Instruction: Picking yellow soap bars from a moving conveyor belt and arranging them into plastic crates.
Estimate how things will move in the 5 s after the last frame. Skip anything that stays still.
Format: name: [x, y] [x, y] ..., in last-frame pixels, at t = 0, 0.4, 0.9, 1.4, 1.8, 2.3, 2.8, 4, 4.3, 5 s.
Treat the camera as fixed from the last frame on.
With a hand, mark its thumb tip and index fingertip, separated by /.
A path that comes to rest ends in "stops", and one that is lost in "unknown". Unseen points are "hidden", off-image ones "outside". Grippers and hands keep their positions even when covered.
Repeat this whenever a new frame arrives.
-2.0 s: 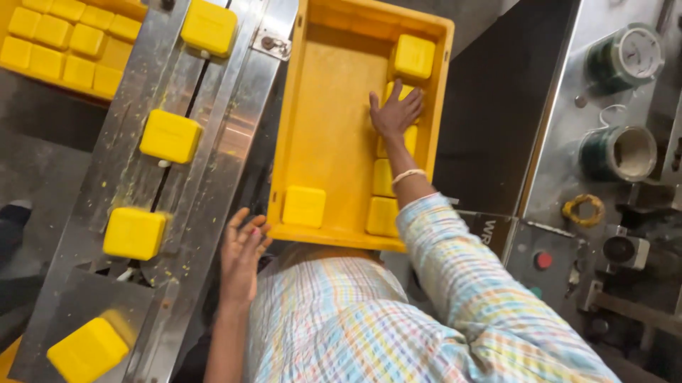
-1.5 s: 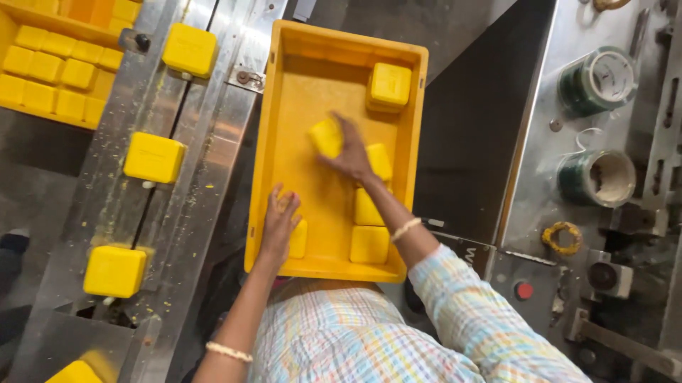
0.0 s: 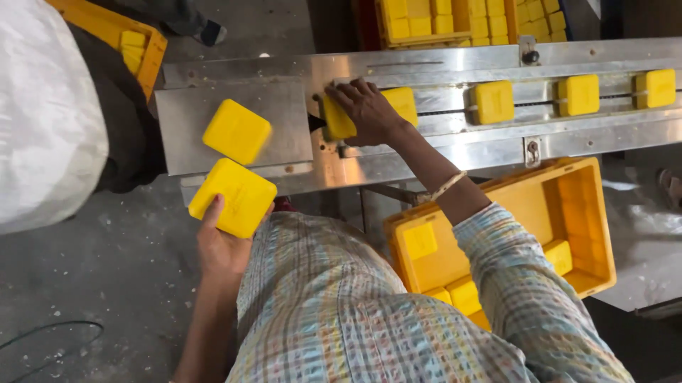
yellow soap bar: [232, 198] [258, 168] [332, 189] [436, 196] [440, 198] [360, 116] [354, 111] [368, 107] stops
yellow soap bar: [339, 115] [341, 114] [353, 111] [357, 112] [359, 109] [410, 101] [467, 92] stops
yellow soap bar: [466, 294] [466, 294] [466, 294] [466, 294] [466, 294] [466, 294] [466, 294] [466, 294] [497, 267] [321, 161]
left hand: [215, 200]/[224, 179] [248, 169]/[257, 152] [324, 187]/[328, 179] [352, 109]/[320, 94] [355, 92]/[325, 79] [230, 120]/[207, 94] [148, 79]/[138, 61] [349, 135]/[353, 117] [434, 219]/[439, 208] [316, 156]/[316, 143]
right hand: [345, 142]/[329, 86] [349, 140]/[325, 92] [362, 190]/[356, 178] [446, 211]/[439, 198] [448, 212]/[440, 199] [371, 125]/[380, 105] [375, 116]/[386, 101] [519, 256]/[532, 263] [484, 261]/[522, 265] [418, 244]/[440, 226]

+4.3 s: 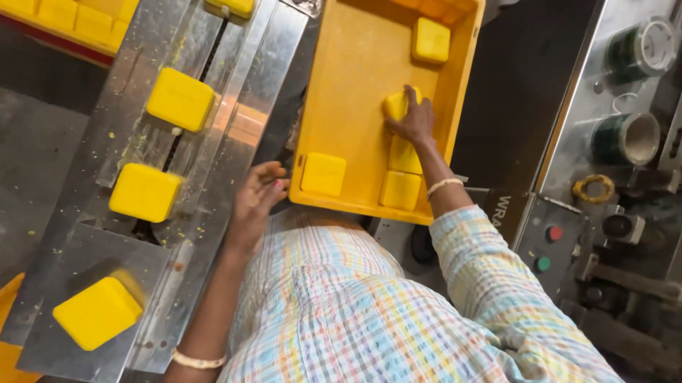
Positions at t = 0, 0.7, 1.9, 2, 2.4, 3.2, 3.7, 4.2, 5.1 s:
yellow soap bar: [401, 104] [164, 252] [30, 316] [35, 326] [55, 357] [123, 259] [233, 234] [231, 227] outside
yellow soap bar: [323, 173] [326, 169] [161, 194] [135, 198] [119, 202] [138, 163] stops
yellow soap bar: [432, 40] [432, 40] [432, 40] [432, 40] [432, 40] [432, 40] [428, 33] [390, 48] [189, 212]
left hand: [277, 182]/[275, 163] [141, 271]/[137, 253] outside [1, 355]/[6, 331] outside/[25, 369] [87, 274]/[95, 250] [213, 232]/[218, 211] [210, 229]/[211, 211] outside
right hand: [386, 116]/[411, 81] [325, 177]/[319, 147] [198, 169]/[190, 160] [168, 172]/[166, 155] [144, 172]/[149, 159] [377, 82]/[377, 75] [410, 28]/[438, 12] [384, 65]/[415, 28] [195, 211]/[187, 191]

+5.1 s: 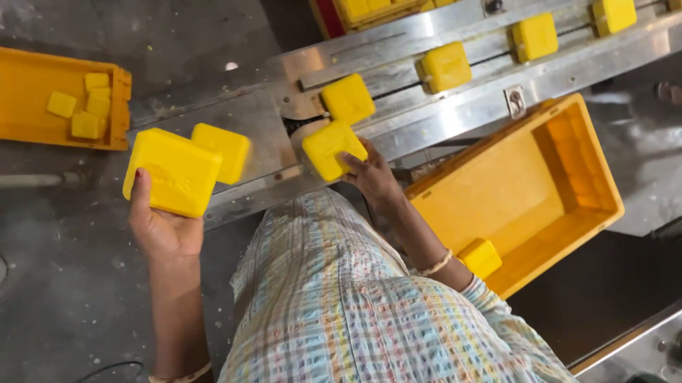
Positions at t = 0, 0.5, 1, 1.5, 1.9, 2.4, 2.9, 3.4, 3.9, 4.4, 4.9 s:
yellow soap bar: [172, 172] [148, 173] [176, 160] [190, 157] [211, 153] [319, 184] [341, 175] [368, 140] [306, 103] [350, 108] [350, 108]
yellow soap bar: [334, 150] [322, 119] [323, 113] [319, 111] [320, 102] [301, 76] stops
left hand: [138, 175]/[148, 151] [112, 174]/[126, 154] [142, 158]/[156, 139] [161, 153]/[172, 136] [182, 150]/[193, 136] [307, 174]/[315, 169] [337, 180]/[335, 167] [230, 138]/[246, 134] [20, 173]/[30, 162] [75, 89]/[84, 74] [450, 222]/[448, 212]
right hand: [346, 154]/[347, 137] [329, 123]/[338, 109] [348, 118]/[357, 106] [337, 113]/[358, 89] [313, 121]/[340, 70] [332, 180]/[323, 169] [328, 199]/[362, 155] [365, 146]/[372, 126] [298, 125]/[321, 80] [381, 147]/[412, 124] [473, 233]/[509, 232]

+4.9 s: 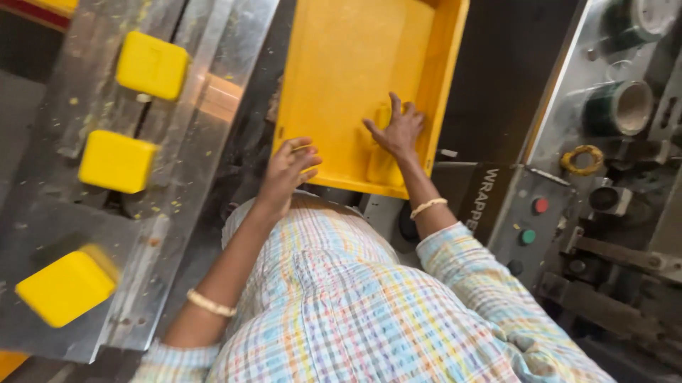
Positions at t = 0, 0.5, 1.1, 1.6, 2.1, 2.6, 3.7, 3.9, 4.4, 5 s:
yellow soap bar: [390, 122] [374, 115] [230, 230] [69, 363] outside outside [221, 249] [214, 262] outside [109, 355]
yellow soap bar: [385, 166] [385, 166] [383, 166] [278, 132] [109, 189] [115, 181] [87, 198] [87, 198] [111, 176] outside
left hand: [310, 154]/[308, 142] [369, 118]/[353, 112] [214, 236]/[214, 217] outside/[41, 357] outside outside [215, 256]/[227, 242] [197, 286]/[205, 263] outside outside/[82, 362]
right hand: [364, 123]/[391, 92] [361, 128]/[386, 75] [391, 173]/[385, 147] [294, 115]/[287, 108] [116, 173]/[110, 145] [126, 158]/[115, 137] [219, 296]/[168, 239] [154, 203]/[145, 166] [103, 237]/[37, 190] outside/[68, 350]

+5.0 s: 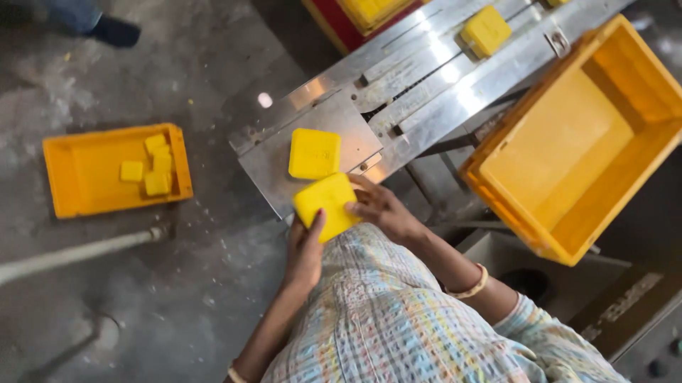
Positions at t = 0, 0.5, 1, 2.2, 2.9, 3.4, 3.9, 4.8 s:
yellow soap bar: [327, 206] [438, 75] [444, 82] outside stops
yellow crate of soap bars: [373, 11] [373, 11] [373, 11] [373, 11] outside outside outside [525, 145]
left hand: [319, 212]/[316, 197] [245, 191]/[241, 174] [142, 141]/[147, 127] outside outside unknown
right hand: [344, 213]/[337, 178] [463, 51]/[460, 43] [451, 58]/[456, 52] outside [392, 16]/[395, 28] outside outside/[215, 13] [619, 230]/[615, 232]

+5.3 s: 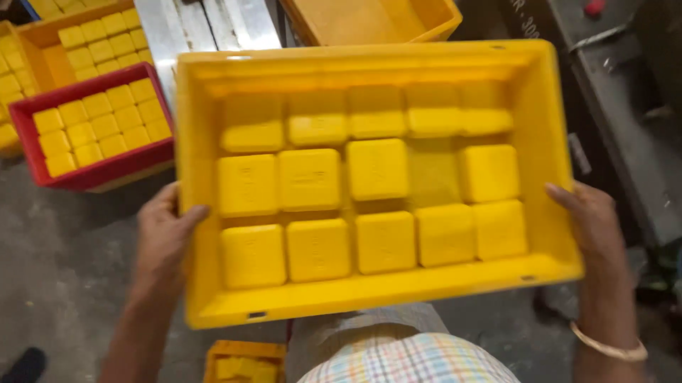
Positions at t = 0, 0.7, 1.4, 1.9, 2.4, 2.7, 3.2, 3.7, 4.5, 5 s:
yellow crate of soap bars: [378, 183] [381, 199] [396, 147] [392, 143] [391, 141] [382, 138] [395, 151] stops
yellow soap bar: [377, 169] [377, 169] [394, 137] outside [261, 34] outside stops
yellow soap bar: [318, 119] [318, 119] [318, 119] [318, 119] [318, 119] [318, 119] [318, 119] [334, 134] [270, 44] [280, 63]
yellow soap bar: [254, 124] [254, 124] [254, 124] [254, 124] [254, 124] [254, 124] [254, 124] [284, 147] [267, 111] [195, 152]
left hand: [209, 208]/[209, 187] [253, 229]/[246, 213] [310, 223]/[289, 208] [312, 217]/[288, 204] [308, 223]/[289, 206] [298, 216]/[273, 197] [326, 159]/[303, 122] [329, 168]/[307, 128] [304, 144]/[290, 118] [192, 165]/[189, 165]
right hand: [546, 193]/[543, 194] [539, 188]/[546, 172] [391, 145]/[413, 123] [337, 5]/outside [276, 42]/[281, 32] [307, 40]/[313, 45] [326, 139]/[331, 104] [331, 143]/[334, 107] [280, 32]/[286, 27] [288, 58]/[299, 52]

